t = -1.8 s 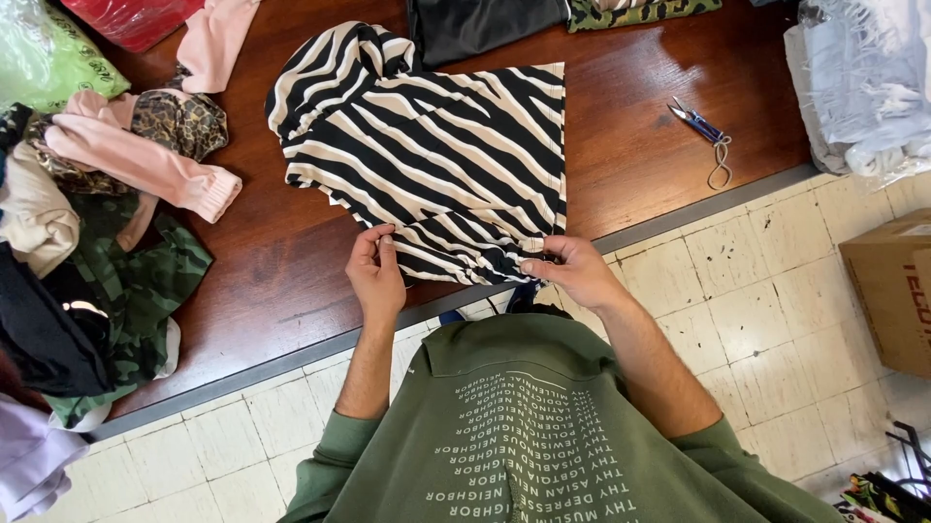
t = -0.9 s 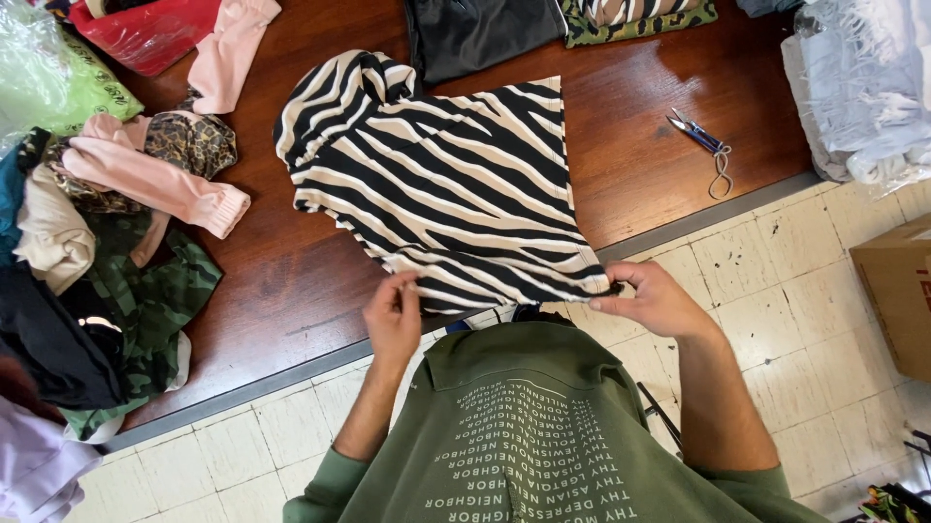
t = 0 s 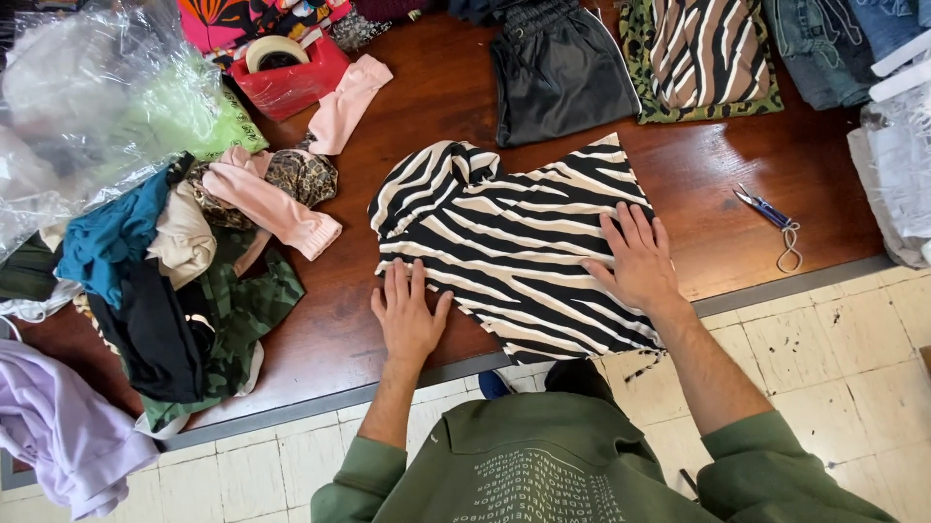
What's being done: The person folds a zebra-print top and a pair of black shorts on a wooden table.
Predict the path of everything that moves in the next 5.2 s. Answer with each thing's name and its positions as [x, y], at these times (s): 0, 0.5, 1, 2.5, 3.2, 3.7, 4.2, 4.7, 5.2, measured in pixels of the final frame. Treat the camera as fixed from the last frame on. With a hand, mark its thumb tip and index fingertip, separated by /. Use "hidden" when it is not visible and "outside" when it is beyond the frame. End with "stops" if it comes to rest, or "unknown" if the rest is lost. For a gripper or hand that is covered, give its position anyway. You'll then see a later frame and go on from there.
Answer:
zebra-print top: [521, 254] [517, 249] [518, 250] [532, 245] [540, 245] stops
left hand: [450, 293]/[418, 262] [383, 184]/[370, 171] [441, 223]/[439, 220] [393, 210]/[388, 224] [393, 220]/[391, 206] [391, 224]/[383, 203] [393, 226]/[389, 204] [388, 225]/[389, 204] [385, 224]/[382, 206]
right hand: [584, 263]/[601, 217] [581, 258]/[598, 219] [485, 170]/[487, 153] [691, 267]/[675, 253] [732, 298]/[742, 316] [669, 343]/[664, 312] [695, 332]/[698, 324] [726, 296]/[724, 288] [714, 360]/[716, 363]

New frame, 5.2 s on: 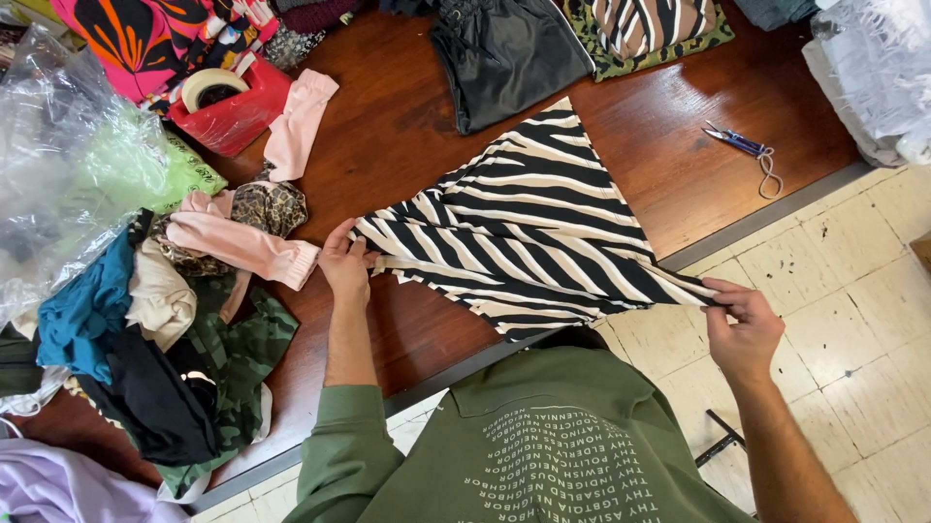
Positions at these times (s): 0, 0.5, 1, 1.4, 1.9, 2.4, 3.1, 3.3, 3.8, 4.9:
zebra-print top: [521, 232] [523, 239] [523, 241] [521, 239] [512, 235] [501, 234] [512, 219] [510, 216] [502, 229] [462, 225]
left hand: [363, 238]/[355, 220] [367, 248]/[362, 239] [423, 212]/[435, 206] [421, 204]/[423, 177] [467, 243]/[448, 199] [516, 376]/[531, 323] [494, 230]/[470, 196] [511, 233]/[479, 199] [381, 255]/[362, 259] [398, 241]/[402, 249]
right hand: [716, 301]/[718, 304] [716, 302]/[721, 303] [716, 306]/[744, 295] [708, 299]/[727, 291] [548, 343]/[550, 267] [626, 298]/[607, 289] [583, 179]/[603, 136] [575, 185]/[593, 134] [584, 189]/[613, 162] [412, 282]/[399, 251]

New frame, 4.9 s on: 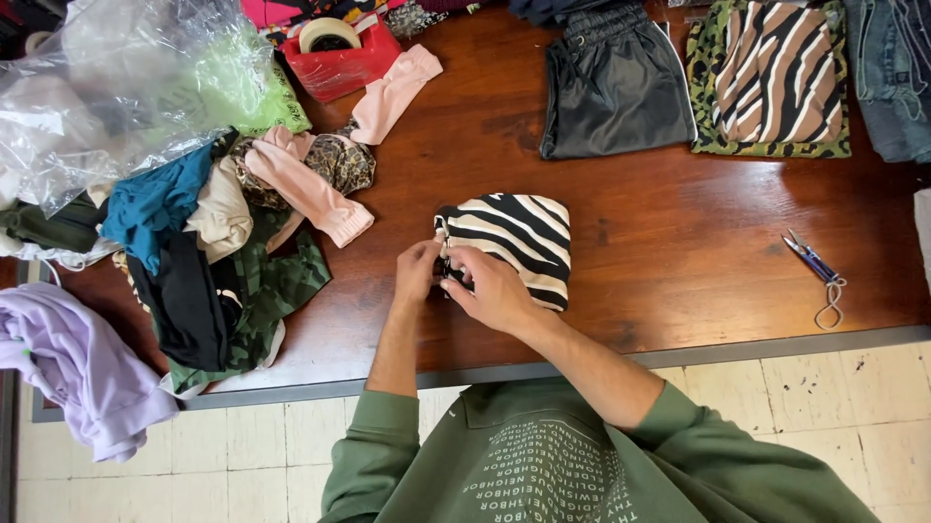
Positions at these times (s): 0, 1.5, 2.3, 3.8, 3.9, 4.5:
zebra-print top: [512, 244] [831, 129] [821, 15] hidden hidden hidden
left hand: [446, 236]/[446, 243] [745, 152]/[715, 117] [758, 79]/[765, 39] [374, 463]/[381, 467] [359, 466]/[356, 460] [211, 407]/[225, 415]
right hand: [448, 283]/[446, 250] [842, 136]/[858, 105] [767, 85]/[792, 47] [322, 480]/[359, 506] [306, 485]/[349, 513] [139, 482]/[137, 453]

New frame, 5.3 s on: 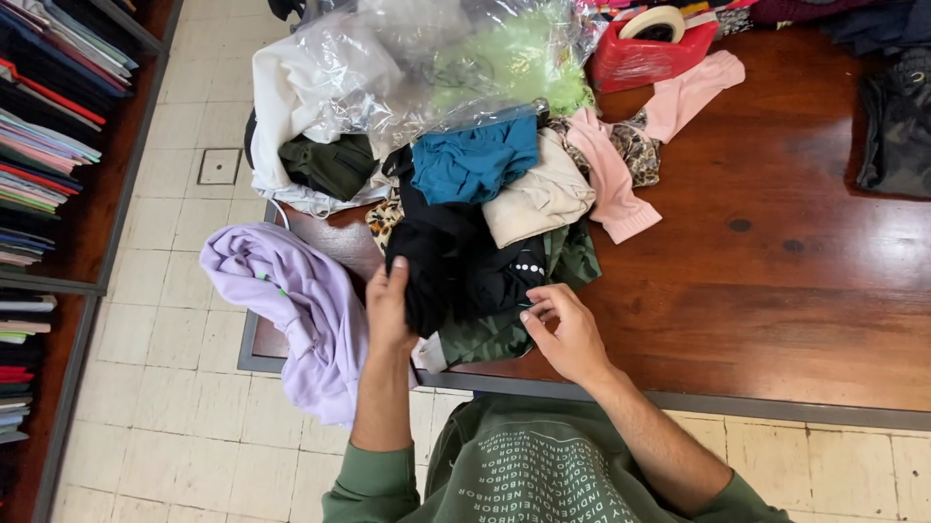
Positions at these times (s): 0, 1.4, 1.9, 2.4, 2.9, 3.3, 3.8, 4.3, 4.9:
black drawstring shorts: [433, 261] [612, 387] [904, 443] outside [908, 327] [877, 322] [866, 311] outside outside
left hand: [404, 260]/[411, 257] [576, 323]/[607, 314] [712, 260]/[703, 269] outside/[910, 209] [769, 337]/[748, 324] [769, 319]/[743, 275] [757, 267]/[718, 245] [879, 264]/[863, 236] outside/[908, 162]
right hand: [527, 316]/[529, 299] [661, 383]/[651, 363] outside outside outside [918, 314]/outside [930, 297]/outside outside outside

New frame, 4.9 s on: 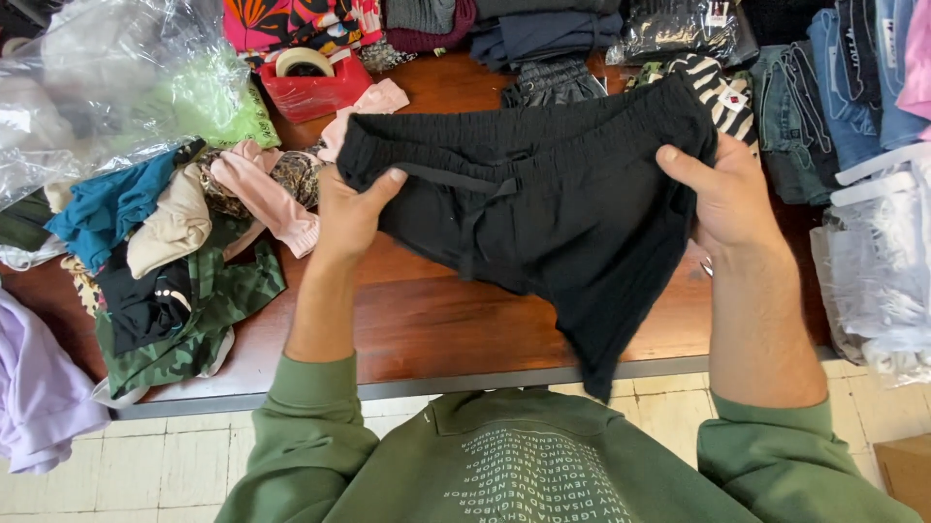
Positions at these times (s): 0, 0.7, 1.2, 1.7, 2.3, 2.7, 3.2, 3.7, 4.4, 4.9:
black drawstring shorts: [538, 211] [513, 247] [510, 301] [511, 300] [515, 301] [513, 309] [512, 307] [512, 308] [518, 252] [519, 255]
left hand: [403, 173]/[397, 167] [383, 193]/[365, 201] [471, 244]/[469, 216] [470, 253]/[466, 255] [487, 280]/[485, 270] [494, 256]/[494, 257] [498, 256]/[496, 260] [486, 261]/[483, 265] [396, 198]/[345, 204] [394, 194]/[342, 203]
right hand: [655, 160]/[659, 131] [657, 178]/[648, 167] [547, 233]/[540, 207] [541, 245]/[545, 241] [554, 285]/[543, 282] [546, 291]/[538, 290] [547, 291]/[537, 290] [548, 291]/[538, 288] [643, 158]/[683, 158] [668, 157]/[709, 169]

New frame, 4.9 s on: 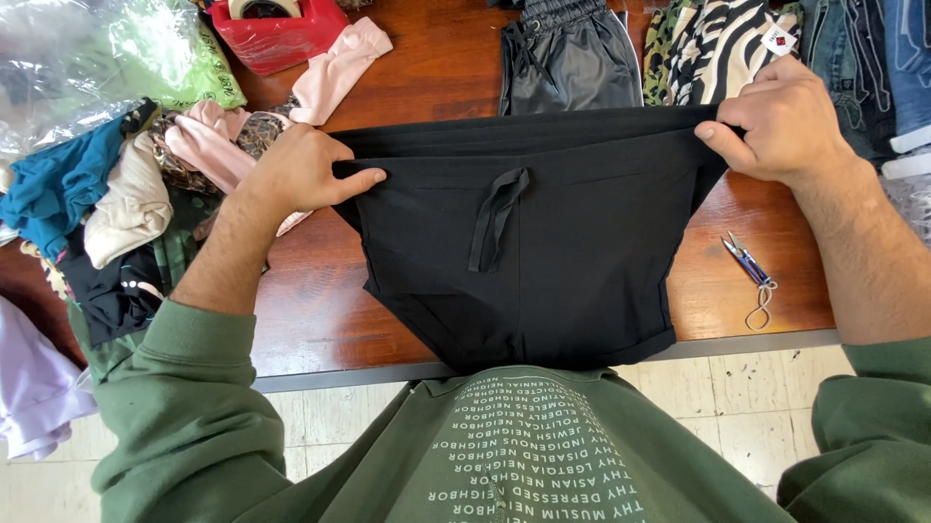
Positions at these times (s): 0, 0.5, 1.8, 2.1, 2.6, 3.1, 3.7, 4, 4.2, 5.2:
black drawstring shorts: [524, 240] [524, 243] [475, 172] [471, 164] [481, 184] [480, 196] [462, 222] [450, 245] [446, 240] [473, 256]
left hand: [380, 171]/[321, 183] [402, 196]/[367, 198] [478, 297]/[462, 268] [461, 283]/[442, 257] [426, 269]/[425, 254] [498, 281]/[507, 283] [490, 293]/[479, 278] [481, 304]/[467, 291] [488, 300]/[478, 298] [499, 315]/[434, 254]
right hand: [704, 121]/[751, 135] [671, 140]/[722, 150] [538, 268]/[545, 257] [549, 224]/[563, 219] [599, 226]/[612, 205] [521, 293]/[531, 252] [522, 295]/[511, 256] [535, 276]/[531, 291] [532, 300]/[532, 293] [720, 280]/[731, 251]

